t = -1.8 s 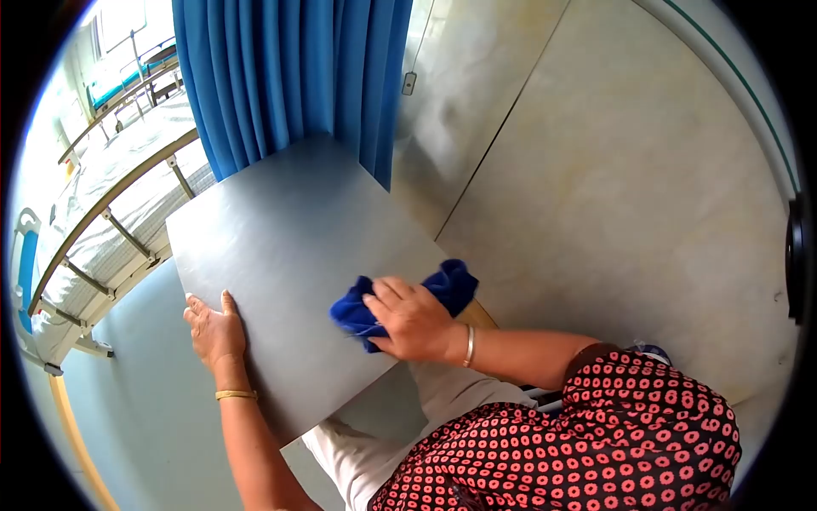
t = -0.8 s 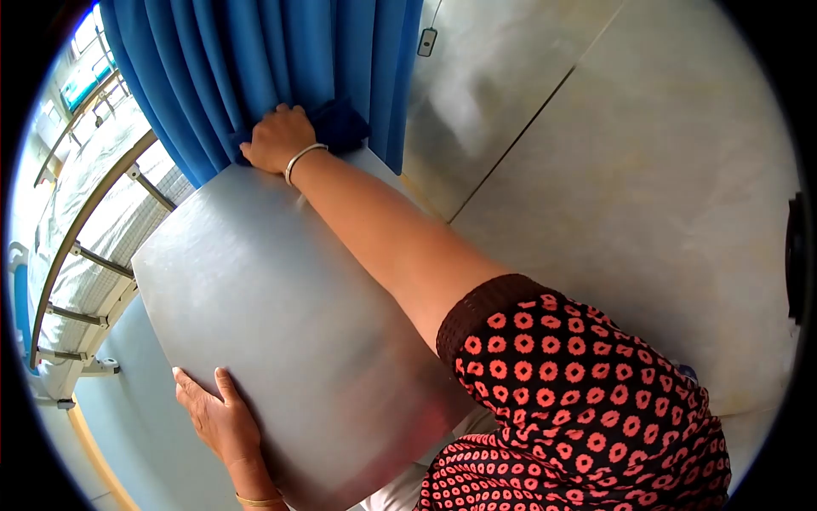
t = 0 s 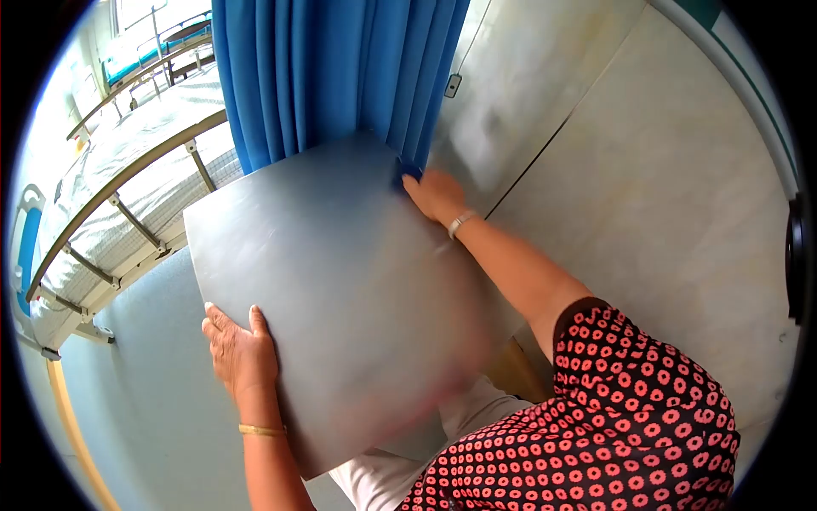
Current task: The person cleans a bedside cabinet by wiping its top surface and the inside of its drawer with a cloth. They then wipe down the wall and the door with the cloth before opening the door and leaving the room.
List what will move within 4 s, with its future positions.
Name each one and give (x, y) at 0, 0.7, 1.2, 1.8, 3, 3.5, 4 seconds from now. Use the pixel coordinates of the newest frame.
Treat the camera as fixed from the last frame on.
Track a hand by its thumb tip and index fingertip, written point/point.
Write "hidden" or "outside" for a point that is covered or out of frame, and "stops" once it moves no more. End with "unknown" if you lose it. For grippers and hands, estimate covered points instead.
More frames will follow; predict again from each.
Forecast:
dark blue cloth: (411, 176) (377, 393) (238, 278) (221, 181) (427, 273) (478, 352) (349, 414)
left hand: (250, 311)/(205, 308) (224, 328)/(209, 322) (230, 367)/(195, 352) (269, 367)/(226, 340) (259, 358)/(221, 336) (268, 401)/(231, 381) (250, 395)/(223, 376)
right hand: (408, 179)/(424, 189) (365, 444)/(335, 414) (202, 336)/(203, 314) (171, 212)/(184, 198) (402, 312)/(416, 295) (473, 401)/(456, 404) (335, 474)/(317, 460)

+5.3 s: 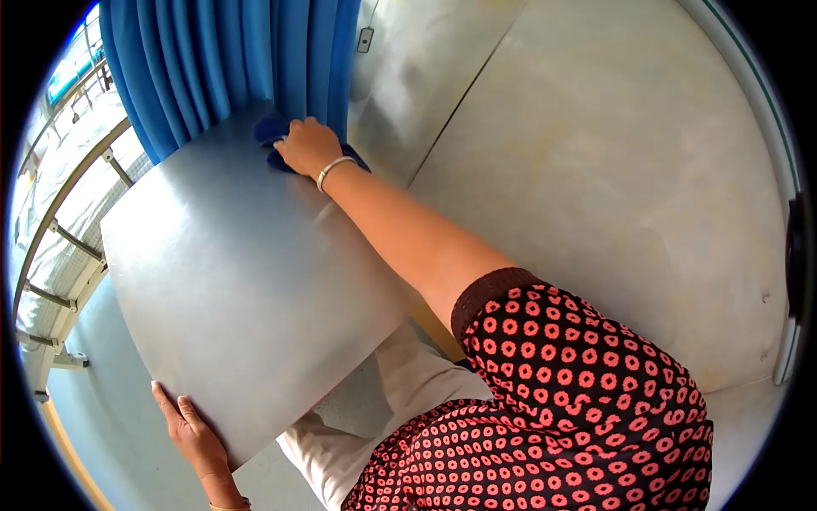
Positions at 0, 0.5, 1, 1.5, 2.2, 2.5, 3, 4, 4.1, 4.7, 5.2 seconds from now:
dark blue cloth: (300, 143) (275, 107) (190, 235) (334, 359) (414, 195) (457, 190) (364, 397) (265, 358) stops
stainless steel drawer: hidden hidden hidden hidden (210, 367) (210, 367) (210, 367) (210, 367) (210, 368) (198, 417) (194, 426)
stainless steel bedside cabinet: (249, 281) (249, 281) (249, 281) (249, 281) (266, 246) (269, 249) (272, 257) stops
left hand: (177, 399)/(152, 381) (180, 400)/(155, 383) (176, 400)/(150, 379) (173, 399)/(178, 384) (253, 390)/(260, 367) (264, 392)/(265, 370) (261, 391)/(266, 367) (215, 362)/(226, 349) (205, 354)/(215, 346) (166, 444)/(176, 433) (156, 479)/(156, 472)
right hand: (279, 144)/(298, 134) (242, 108)/(256, 98) (166, 285)/(164, 260) (340, 404)/(306, 396) (401, 203)/(413, 183) (459, 192)/(462, 188) (366, 389)/(355, 400) (230, 348)/(219, 323) (227, 345)/(218, 321) (223, 339)/(213, 319) (223, 338)/(220, 329)

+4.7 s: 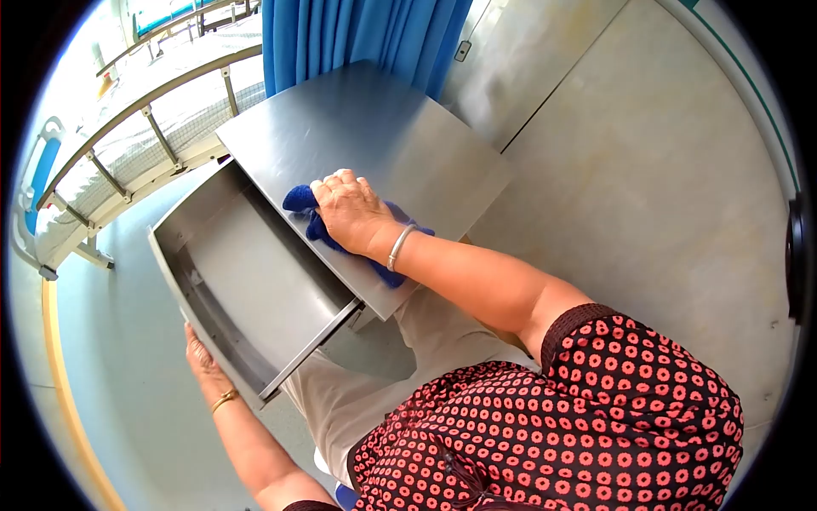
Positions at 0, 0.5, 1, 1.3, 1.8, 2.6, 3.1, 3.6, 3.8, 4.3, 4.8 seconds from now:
dark blue cloth: (347, 230) (346, 232) (286, 299) (236, 304) (251, 280) (251, 280) (251, 280) (233, 248) (227, 231) (232, 254) (295, 324)
left hand: (187, 320)/(202, 315) (157, 348)/(160, 345) (299, 324)/(289, 303) (193, 314)/(192, 308) (261, 285)/(259, 268) unknown
right hand: (325, 202)/(319, 188) (326, 200)/(322, 198) (264, 258)/(252, 269) (331, 200)/(319, 189) (366, 172)/(368, 151) (367, 162)/(369, 144) (359, 162)/(364, 138) (368, 165)/(370, 138) (369, 172)/(372, 142) (365, 170)/(370, 142) (363, 168)/(369, 141)

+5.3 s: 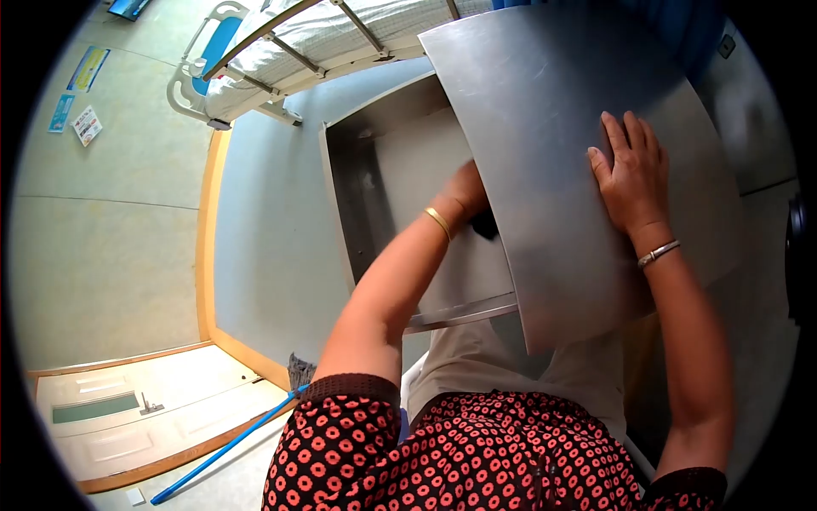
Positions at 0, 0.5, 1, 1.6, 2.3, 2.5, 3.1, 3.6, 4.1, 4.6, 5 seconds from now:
dark blue cloth: (484, 217) (366, 176) (423, 267) (437, 220) (482, 217) (460, 160) (368, 183) (474, 248) (433, 141) (411, 222) (467, 245)
left hand: (510, 185)/(514, 176) (372, 184)/(371, 180) (419, 280)/(427, 273) (445, 230)/(455, 218) (529, 238)/(551, 220) (484, 169)/(502, 159) (372, 195)/(375, 182) (489, 264)/(501, 260) (444, 147)/(450, 140) (419, 229)/(428, 219) (478, 272)/(489, 271)

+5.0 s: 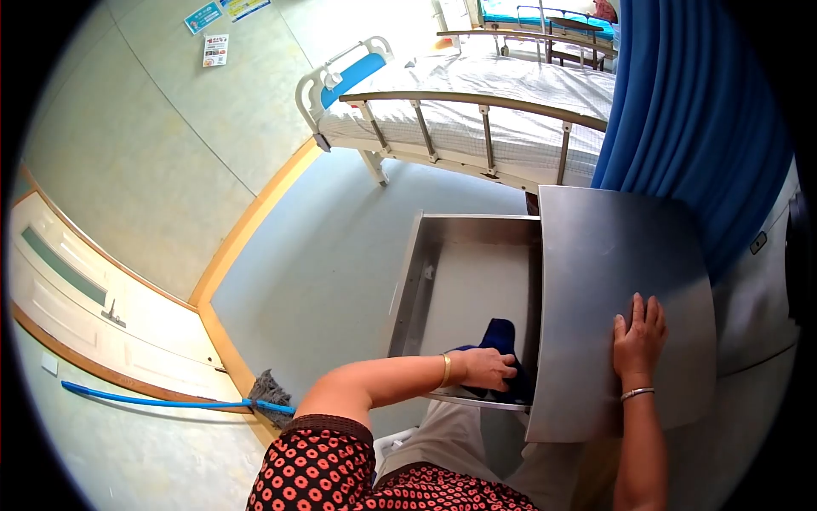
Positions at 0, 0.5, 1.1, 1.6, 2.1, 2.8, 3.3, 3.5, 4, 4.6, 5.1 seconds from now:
dark blue cloth: (495, 358) (444, 313) (495, 332) (449, 307) (485, 358) (473, 259) (446, 235) (444, 222) (509, 228) (407, 313) (413, 367)
left hand: (493, 382)/(502, 385) (453, 326)/(460, 323) (514, 351)/(512, 350) (456, 313)/(464, 303) (502, 383)/(506, 380) (472, 257)/(474, 256) (434, 224)/(438, 221) (442, 218)/(445, 214) (513, 229)/(516, 222) (390, 300)/(398, 284) (400, 401)/(409, 385)

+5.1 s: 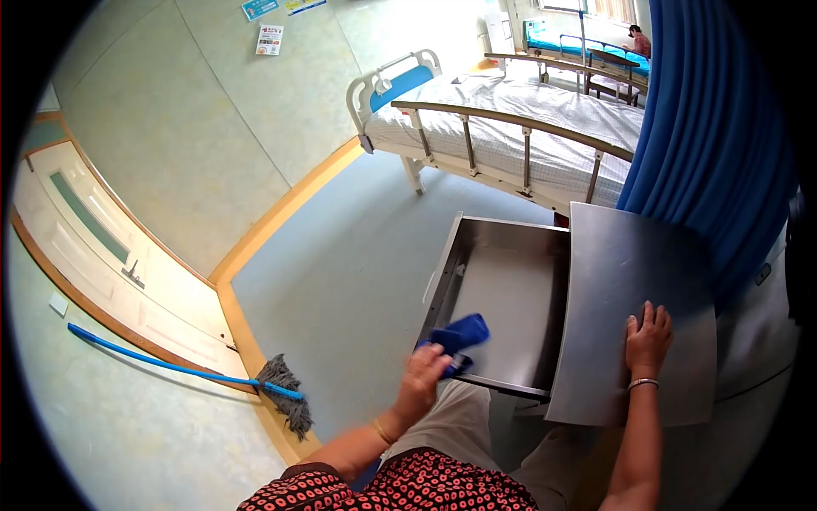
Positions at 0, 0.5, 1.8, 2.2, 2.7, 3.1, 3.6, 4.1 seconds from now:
dark blue cloth: (453, 342) (511, 370) (447, 338) (464, 289) (477, 220) (522, 285) (528, 360) (545, 326)
left hand: (436, 374)/(449, 358) (538, 404)/(550, 393) (425, 354)/(424, 337) (446, 297)/(443, 279) (468, 220)/(459, 206) (517, 310)/(526, 295) (515, 383)/(525, 386) (550, 350)/(554, 348)

